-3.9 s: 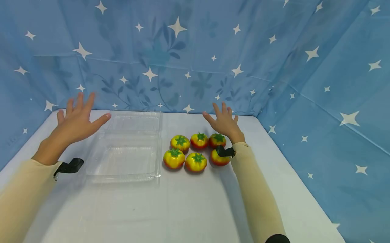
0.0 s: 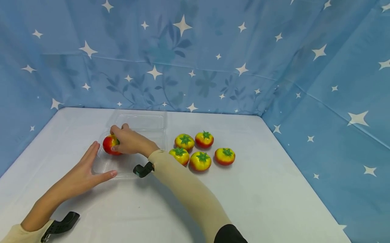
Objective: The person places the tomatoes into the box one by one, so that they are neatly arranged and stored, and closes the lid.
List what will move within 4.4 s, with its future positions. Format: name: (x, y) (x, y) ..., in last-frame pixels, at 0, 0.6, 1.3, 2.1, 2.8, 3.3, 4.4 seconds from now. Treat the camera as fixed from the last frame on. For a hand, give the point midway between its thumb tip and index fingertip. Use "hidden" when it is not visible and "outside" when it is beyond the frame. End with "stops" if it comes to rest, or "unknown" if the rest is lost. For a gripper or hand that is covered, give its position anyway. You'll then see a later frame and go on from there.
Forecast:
red and yellow tomato: (224, 157) (224, 157) (224, 157) (224, 157) (225, 152) (218, 133) (179, 118)
right hand: (113, 143) (115, 143) (140, 131) (214, 129) (220, 151) (218, 127) (181, 114)

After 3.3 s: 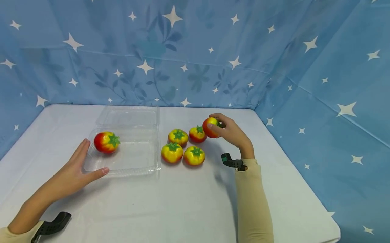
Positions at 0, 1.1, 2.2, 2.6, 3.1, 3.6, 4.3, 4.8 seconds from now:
red and yellow tomato: (212, 128) (172, 113) (109, 147) (102, 159) stops
right hand: (211, 122) (174, 110) (108, 146) (101, 158) (98, 157) (101, 156) (134, 129) (169, 113)

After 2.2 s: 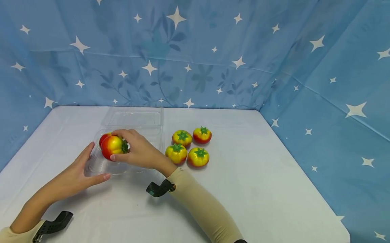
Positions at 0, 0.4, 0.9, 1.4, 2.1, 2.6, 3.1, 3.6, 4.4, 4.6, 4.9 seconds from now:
red and yellow tomato: (113, 148) (106, 160) stops
right hand: (113, 147) (105, 159) (103, 158) (106, 156) (138, 130) (173, 114) (202, 116) (204, 127) (203, 134) (204, 133) (205, 126)

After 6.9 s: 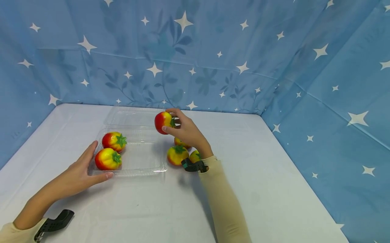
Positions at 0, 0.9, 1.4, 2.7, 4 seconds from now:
red and yellow tomato: (165, 123) (137, 132) (134, 140) (133, 142) (134, 144)
right hand: (166, 119) (138, 130) (135, 139) (135, 140) (134, 142)

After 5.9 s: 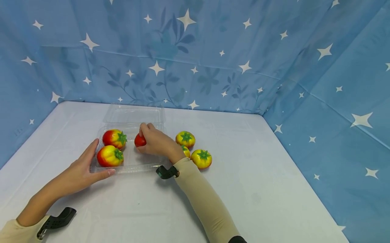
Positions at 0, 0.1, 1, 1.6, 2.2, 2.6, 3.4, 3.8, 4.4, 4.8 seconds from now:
red and yellow tomato: (141, 140) (142, 141) (150, 157) (145, 142) (135, 136) (134, 140) (134, 139) (134, 138) (139, 138) (138, 138)
right hand: (141, 143) (142, 142) (143, 155) (140, 140) (134, 134) (133, 138) (135, 139) (134, 137) (138, 133) (141, 134)

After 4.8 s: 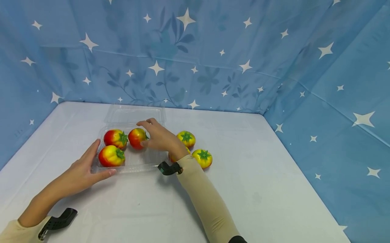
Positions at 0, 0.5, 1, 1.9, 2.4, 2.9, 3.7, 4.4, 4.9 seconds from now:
red and yellow tomato: (203, 159) (203, 159) (203, 159) (200, 157) (195, 151) (163, 140) (137, 150) (133, 156) (133, 157)
right hand: (141, 134) (152, 127) (186, 137) (198, 158) (193, 149) (164, 139) (135, 149) (133, 156) (133, 157)

